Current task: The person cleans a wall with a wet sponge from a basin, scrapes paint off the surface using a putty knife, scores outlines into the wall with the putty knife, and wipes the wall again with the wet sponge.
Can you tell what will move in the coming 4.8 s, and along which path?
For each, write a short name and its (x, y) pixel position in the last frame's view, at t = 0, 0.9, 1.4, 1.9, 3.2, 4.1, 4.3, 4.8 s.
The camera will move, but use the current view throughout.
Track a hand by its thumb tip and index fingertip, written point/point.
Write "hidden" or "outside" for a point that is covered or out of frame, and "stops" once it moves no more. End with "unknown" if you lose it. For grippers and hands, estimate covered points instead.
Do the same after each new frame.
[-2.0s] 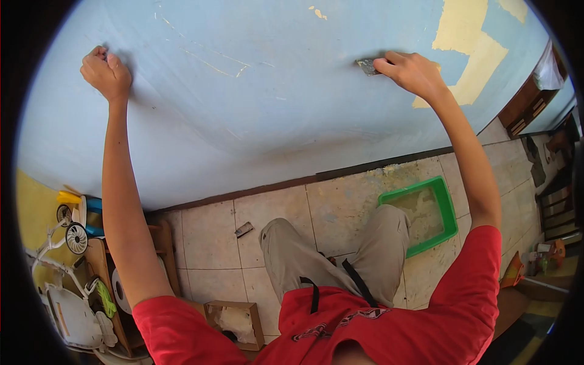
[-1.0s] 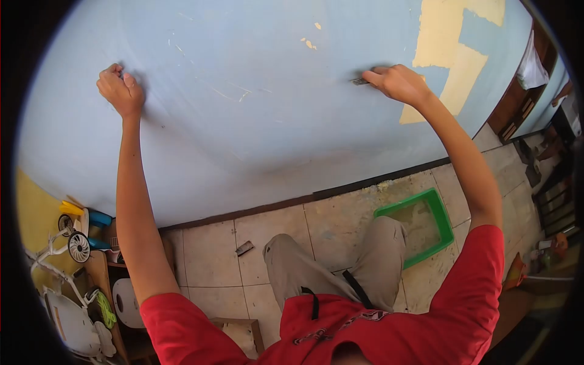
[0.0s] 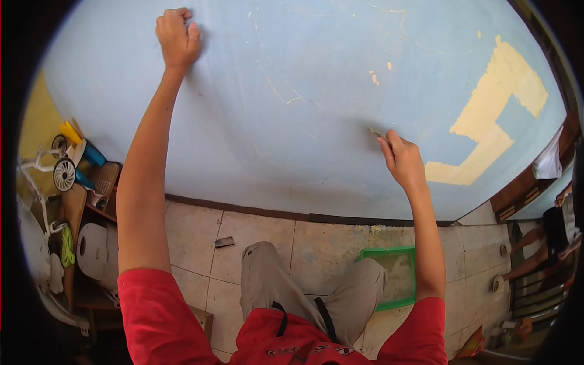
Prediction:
putty knife with wooden handle: (382, 139) (342, 110) (354, 107) (370, 127) (382, 129) (399, 130) (399, 129) (406, 144)
right hand: (381, 140)/(390, 142) (348, 111)/(343, 109) (358, 109)/(358, 107) (367, 131)/(373, 140) (390, 130)/(384, 126) (398, 131)/(404, 130) (398, 131)/(406, 134) (402, 144)/(406, 152)

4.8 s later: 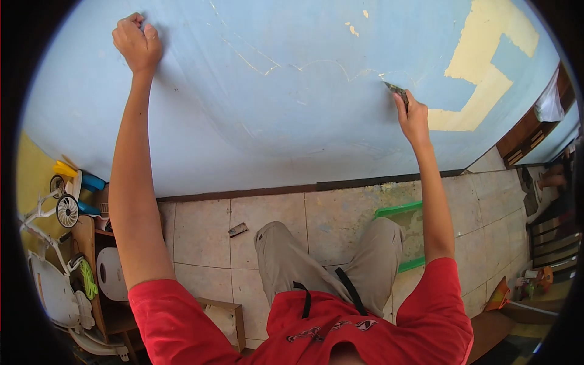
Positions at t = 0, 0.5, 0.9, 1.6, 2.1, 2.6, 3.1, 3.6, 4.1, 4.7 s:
putty knife with wooden handle: (401, 94) (344, 248) (344, 234) outside outside outside outside (217, 2) (225, 43) (263, 82)
left hand: (152, 23)/(142, 17) (177, 92)/(176, 87) (248, 184)/(248, 174) (141, 46)/(133, 35) (142, 47)/(134, 34) unknown
right hand: (396, 95)/(403, 103) (344, 229)/(340, 236) (345, 219)/(343, 221) outside outside outside outside (206, 3)/(216, 9) (216, 46)/(226, 51) (257, 87)/(265, 91)

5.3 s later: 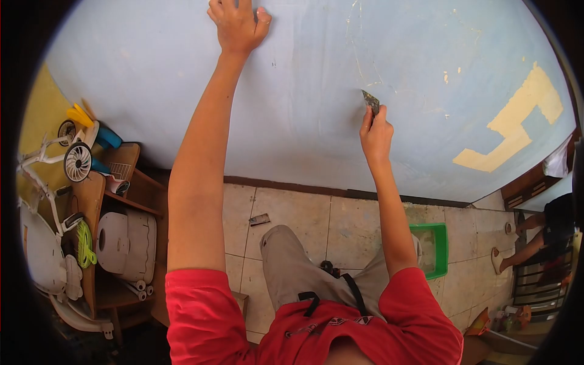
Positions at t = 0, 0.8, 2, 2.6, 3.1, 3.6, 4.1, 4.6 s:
putty knife with wooden handle: (373, 107) (356, 220) (369, 154) (374, 220) (357, 243) (405, 210) (353, 249) (335, 232)
black and orange rag-like sponge: (329, 268) (329, 268) (329, 268) (329, 268) (329, 268) (329, 268) (329, 268) (361, 260)
left hand: (257, 9)/outside outside outside (312, 214)/(318, 203) (331, 245)/(327, 237) (328, 236)/(328, 229) (360, 263)/(356, 267) (334, 244)/(330, 246)
right hand: (368, 108)/(374, 113) (355, 209)/(353, 208) (365, 148)/(365, 148) (373, 224)/(371, 223) (356, 241)/(356, 242) (406, 210)/(403, 206) (352, 245)/(351, 246) (360, 266)/(361, 256)

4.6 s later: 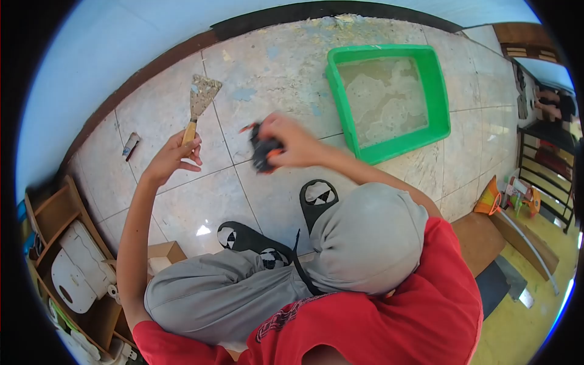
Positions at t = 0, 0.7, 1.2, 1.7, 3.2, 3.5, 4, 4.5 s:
putty knife with wooden handle: (195, 114) (201, 104) (201, 97) (110, 68) hidden hidden hidden hidden
black and orange rag-like sponge: (265, 148) (363, 96) (384, 102) (397, 109) hidden hidden hidden hidden
left hand: (200, 138)/(199, 143) (204, 126)/(203, 133) (203, 121)/(203, 127) (96, 92)/(95, 94) unknown
right hand: (272, 157)/(265, 137) (362, 103)/(371, 91) (386, 102)/(395, 98) (388, 104)/(397, 93) unknown

